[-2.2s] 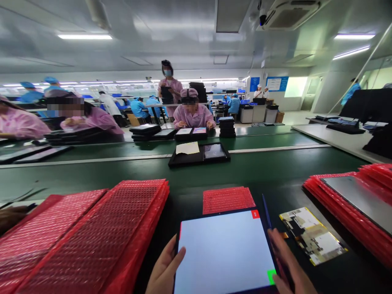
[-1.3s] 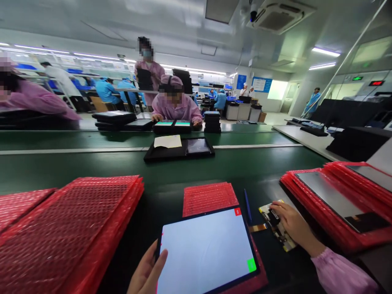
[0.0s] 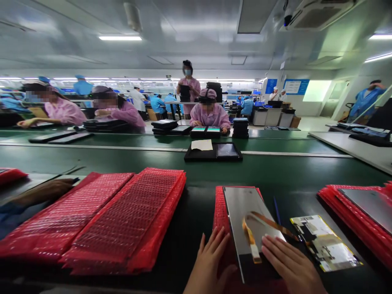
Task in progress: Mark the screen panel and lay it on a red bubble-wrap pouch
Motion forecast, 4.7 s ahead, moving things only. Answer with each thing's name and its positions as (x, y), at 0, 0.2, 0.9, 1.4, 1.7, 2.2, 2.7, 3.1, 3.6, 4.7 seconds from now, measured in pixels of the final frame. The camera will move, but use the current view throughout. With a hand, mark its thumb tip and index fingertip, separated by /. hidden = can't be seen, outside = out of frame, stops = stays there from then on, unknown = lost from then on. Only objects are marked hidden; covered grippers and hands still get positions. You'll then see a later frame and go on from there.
orange flex ribbon cable: (259, 216) (259, 216) (260, 222) (259, 222) (257, 216) (258, 218) (259, 218) (258, 215) (253, 218) (322, 224)
blue pen-like tool: (277, 212) (277, 212) (277, 212) (275, 211) (295, 212) (273, 249) (273, 253) (296, 226) (271, 200) (283, 211)
left hand: (228, 266)/(231, 234) (222, 255)/(230, 229) (251, 240)/(253, 212) (247, 229)/(250, 209) (240, 213)/(243, 204) (242, 217)/(243, 208) (241, 216)/(243, 208) (241, 215)/(243, 208) (222, 202)/(217, 206) (137, 204)/(127, 204)
right hand: (281, 268)/(264, 250) (268, 276)/(256, 252) (254, 279)/(250, 266) (270, 201)/(271, 195) (291, 204)/(286, 198) (250, 240)/(263, 259) (251, 242)/(264, 261) (269, 211)/(272, 216) (271, 206)/(271, 202) unknown

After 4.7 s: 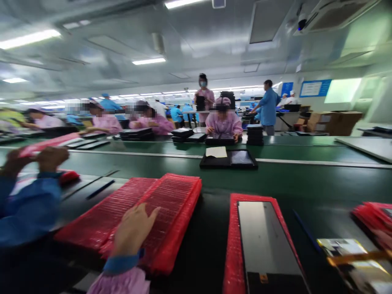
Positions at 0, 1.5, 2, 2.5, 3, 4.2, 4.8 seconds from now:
red bubble-wrap pouch: (159, 216) (269, 261) (243, 250) (256, 249) (271, 248) (266, 247) (266, 247)
screen panel with silver back: hidden (273, 268) (277, 251) (281, 235) (272, 242) (269, 240) (265, 240)
left hand: (160, 206)/(152, 206) (219, 235)/(219, 241) (217, 226)/(212, 233) (248, 229)/(254, 233) (257, 264)/(252, 252) (258, 254)/(255, 237) (248, 253)/(246, 232)

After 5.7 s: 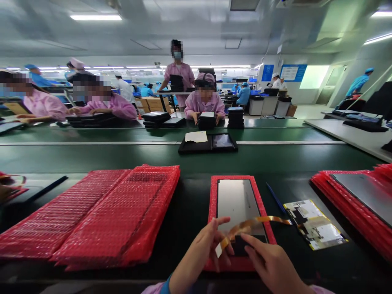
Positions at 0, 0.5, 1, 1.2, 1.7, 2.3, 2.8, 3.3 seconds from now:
orange flex ribbon cable: (252, 221) (256, 215) (254, 206) (254, 206) (251, 209) stops
left hand: (219, 216)/(231, 221) (237, 231)/(235, 231) (229, 263)/(237, 241) (229, 263)/(238, 243) (228, 261)/(238, 252) (227, 259)/(238, 251) (223, 254)/(238, 247) (223, 259)/(235, 234)
right hand: (248, 249)/(238, 237) (237, 244)/(235, 255) (234, 226)/(238, 231) (234, 228)/(236, 231) (234, 230)/(235, 234) (233, 231)/(233, 234) (235, 233)/(235, 237) (236, 230)/(233, 233)

